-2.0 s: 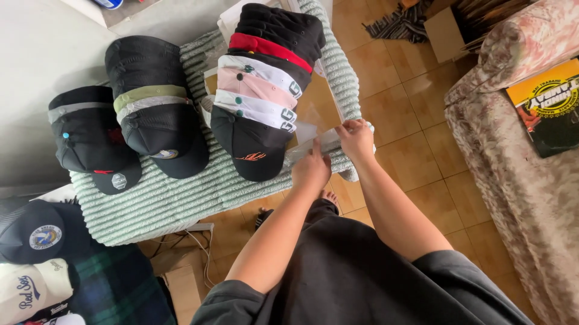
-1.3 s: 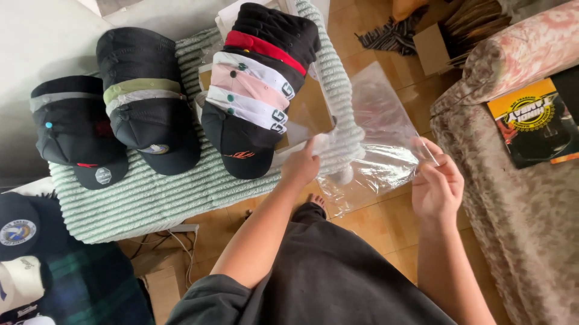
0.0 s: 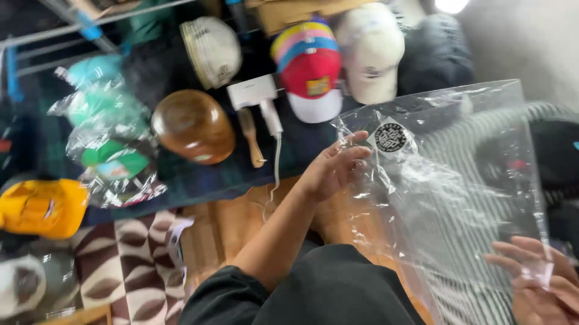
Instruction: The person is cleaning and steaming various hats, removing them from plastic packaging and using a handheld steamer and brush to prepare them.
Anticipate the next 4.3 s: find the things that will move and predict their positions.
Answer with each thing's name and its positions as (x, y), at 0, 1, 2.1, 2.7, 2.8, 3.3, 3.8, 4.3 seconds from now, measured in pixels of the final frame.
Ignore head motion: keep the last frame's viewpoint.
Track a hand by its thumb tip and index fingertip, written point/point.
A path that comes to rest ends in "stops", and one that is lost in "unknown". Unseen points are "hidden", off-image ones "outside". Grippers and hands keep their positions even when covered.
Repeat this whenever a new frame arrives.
clear plastic bag: (448, 185) (221, 105) (109, 136) (190, 93) (195, 94) (175, 112) (137, 102) (132, 99)
black and white logo sticker: (390, 138) (152, 160) (38, 199) (129, 84) (130, 84) (121, 86) (78, 80) (78, 70)
left hand: (355, 151)/(364, 137) (161, 193)/(163, 183) (74, 219)/(66, 214) (104, 192)/(90, 190) (126, 194)/(99, 185) (133, 201)/(99, 188) (147, 117)/(128, 98) (194, 111)/(187, 106)
right hand: (531, 281)/(526, 246) (237, 105)/(216, 97) (123, 70)/(111, 48) (250, 56)/(247, 44) (251, 69)/(252, 44) (236, 85)/(243, 77) (210, 101)/(210, 103) (208, 107)/(209, 113)

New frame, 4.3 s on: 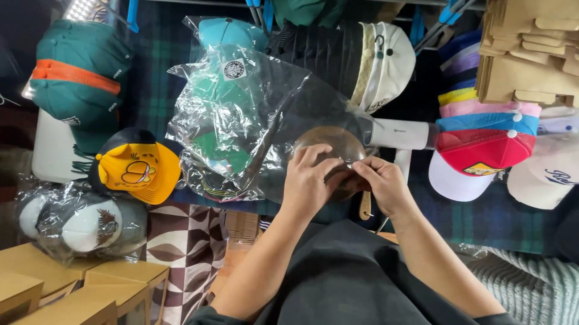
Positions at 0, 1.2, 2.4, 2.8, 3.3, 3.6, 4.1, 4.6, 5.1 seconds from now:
clear plastic bag: (276, 122) (238, 131) (277, 132) (278, 136) (288, 133) (292, 124) (264, 129) (249, 141) (277, 126)
yellow Garfield cap: (136, 168) (124, 166) (497, 203) (482, 165) (463, 154) (418, 178) (387, 206) (358, 201) (366, 174)
black and white logo sticker: (234, 70) (192, 91) (223, 81) (229, 82) (240, 88) (230, 85) (217, 82) (216, 92) (188, 85)
left hand: (343, 171)/(339, 163) (125, 200)/(130, 195) (349, 178)/(336, 159) (339, 165)/(336, 161) (333, 156)/(332, 151) (340, 155)/(337, 153) (312, 168)/(312, 163) (319, 205)/(323, 187) (301, 191)/(302, 197)
right hand: (354, 163)/(351, 168) (258, 159)/(253, 148) (523, 264)/(549, 230) (507, 203)/(519, 163) (485, 217)/(498, 178) (445, 219)/(434, 205) (431, 245)/(417, 233) (407, 244)/(397, 215) (411, 182)/(399, 156)

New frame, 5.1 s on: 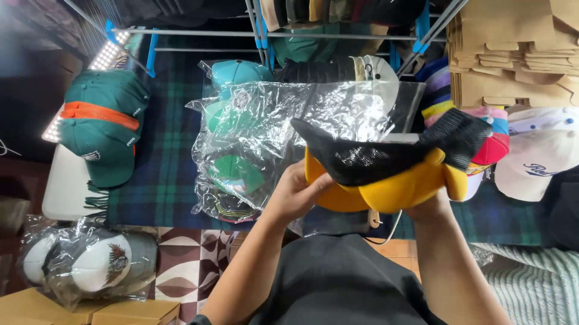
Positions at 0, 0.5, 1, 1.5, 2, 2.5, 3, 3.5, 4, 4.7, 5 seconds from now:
clear plastic bag: (312, 126) (306, 145) (327, 125) (324, 129) (356, 127) (375, 115) (348, 117) (323, 123) (302, 133) (303, 130) (332, 121)
yellow Garfield cap: (385, 167) (452, 189) (422, 165) (400, 170) (389, 186) (399, 167) (399, 174) (377, 190) (363, 199) (368, 198) (380, 199)
black and white logo sticker: (241, 97) (258, 97) (281, 91) (304, 86) (327, 80) (357, 58) (335, 65) (313, 73) (291, 77) (289, 77) (327, 61)
left hand: (338, 178)/(337, 187) (333, 155)/(337, 149) (374, 165)/(380, 147) (367, 164)/(391, 140) (416, 161)/(435, 143) (425, 175)/(445, 157) (369, 176)/(384, 151) (363, 167)/(374, 156) (356, 161)/(363, 153) (352, 167)/(358, 162) (366, 180)/(368, 173)
right hand: (425, 168)/(411, 149) (499, 180)/(475, 174) (460, 175)/(443, 153) (426, 176)/(420, 153) (416, 182)/(409, 158) (437, 174)/(421, 159) (431, 175)/(418, 155) (394, 181)/(387, 150) (379, 191)/(369, 162) (385, 174)/(378, 153) (407, 173)/(401, 153)

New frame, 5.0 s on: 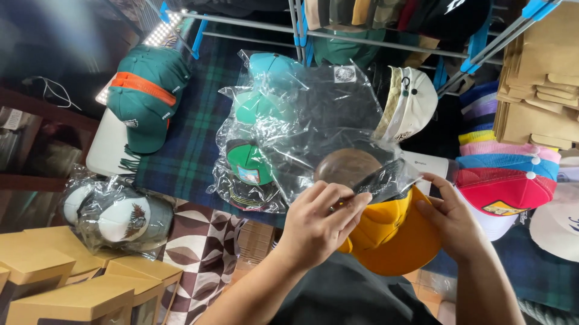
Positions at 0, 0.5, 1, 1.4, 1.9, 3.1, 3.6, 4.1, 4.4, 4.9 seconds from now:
clear plastic bag: (339, 135) (331, 132) (327, 129) (342, 131) (347, 142) (358, 137) (351, 152) (348, 145) (344, 134) (357, 145)
yellow Garfield cap: (385, 221) (361, 222) (351, 198) (348, 171) (342, 156) (346, 143) (342, 153) (357, 165) (361, 179) (353, 147)
black and white logo sticker: (344, 74) (340, 72) (350, 65) (346, 63) (335, 58) (349, 41) hidden hidden hidden (388, 220)
left hand: (362, 202)/(365, 196) (345, 204)/(346, 198) (301, 209)/(281, 186) (318, 228)/(304, 236) (319, 241)/(318, 243) (439, 194)/(443, 189) (452, 254)/(466, 236) (272, 138)/(256, 123) (250, 114)/(266, 97) (274, 123)/(278, 110)
right hand: (418, 201)/(418, 178) (401, 209)/(406, 177) (396, 202)/(399, 179) (391, 191)/(418, 167) (369, 185)/(414, 161) (372, 175)/(390, 147) (386, 167)/(391, 146) (407, 175)/(409, 154) (409, 180)/(406, 153) (404, 155)/(400, 142)

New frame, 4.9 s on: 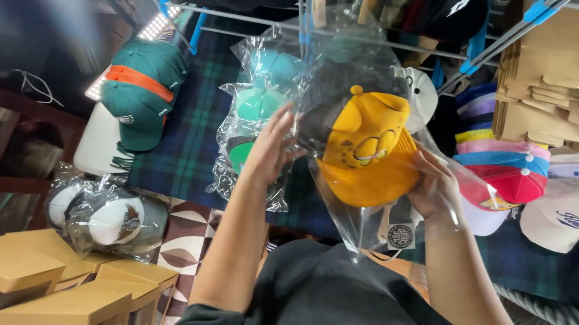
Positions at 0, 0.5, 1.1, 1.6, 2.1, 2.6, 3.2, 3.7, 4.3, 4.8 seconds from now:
clear plastic bag: (371, 140) (350, 137) (364, 149) (368, 164) (360, 179) (369, 184) (377, 177) (360, 38) (369, 166) (399, 167)
yellow Garfield cap: (364, 143) (340, 122) (352, 145) (381, 183) (349, 183) (329, 161) (335, 149) (353, 92) (350, 108) (375, 111)
left hand: (292, 117)/(291, 104) (320, 161)/(301, 147) (286, 158)/(281, 152) (234, 149)/(252, 143) (290, 120)/(290, 119) (303, 218)/(305, 212) (320, 197)/(334, 205) (244, 67)/(270, 79) (326, 208)/(314, 184) (339, 202)/(343, 194)
right hand: (416, 150)/(410, 138) (383, 137)/(381, 130) (402, 139)/(400, 126) (440, 157)/(430, 152) (394, 161)/(387, 151) (468, 177)/(475, 161) (481, 115)/(465, 96) outside (449, 192)/(453, 172) (481, 163)/(481, 145)

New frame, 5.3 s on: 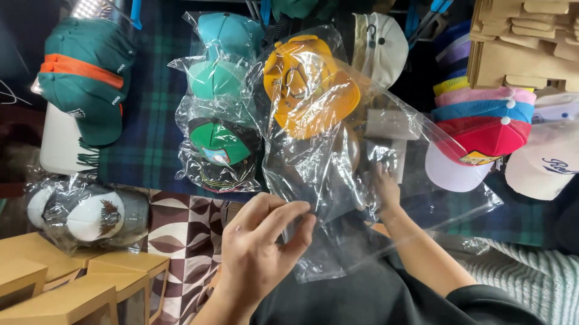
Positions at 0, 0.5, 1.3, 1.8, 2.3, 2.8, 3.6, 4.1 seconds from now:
clear plastic bag: (348, 153) (343, 161) (301, 155) (308, 161) (315, 167) (331, 169) (331, 159) (324, 151)
yellow Garfield cap: (308, 86) (306, 92) (266, 96) (266, 100) (276, 106) (287, 104) (293, 102) (295, 102)
black and white logo sticker: (401, 189) (469, 206) (339, 167) (285, 151) (291, 127) (312, 116) (320, 114) (325, 114)
left hand: (309, 211)/(305, 206) (285, 201)/(283, 201) (285, 243)/(281, 240) (298, 265)/(296, 263) (298, 290)/(297, 283) (259, 173)/(264, 177) (295, 171)/(286, 186) (304, 171)/(299, 176)
right hand: (373, 181)/(377, 165) (483, 201)/(484, 201) (347, 227)/(344, 210) (299, 140)/(316, 151) (354, 153)/(357, 121) unknown

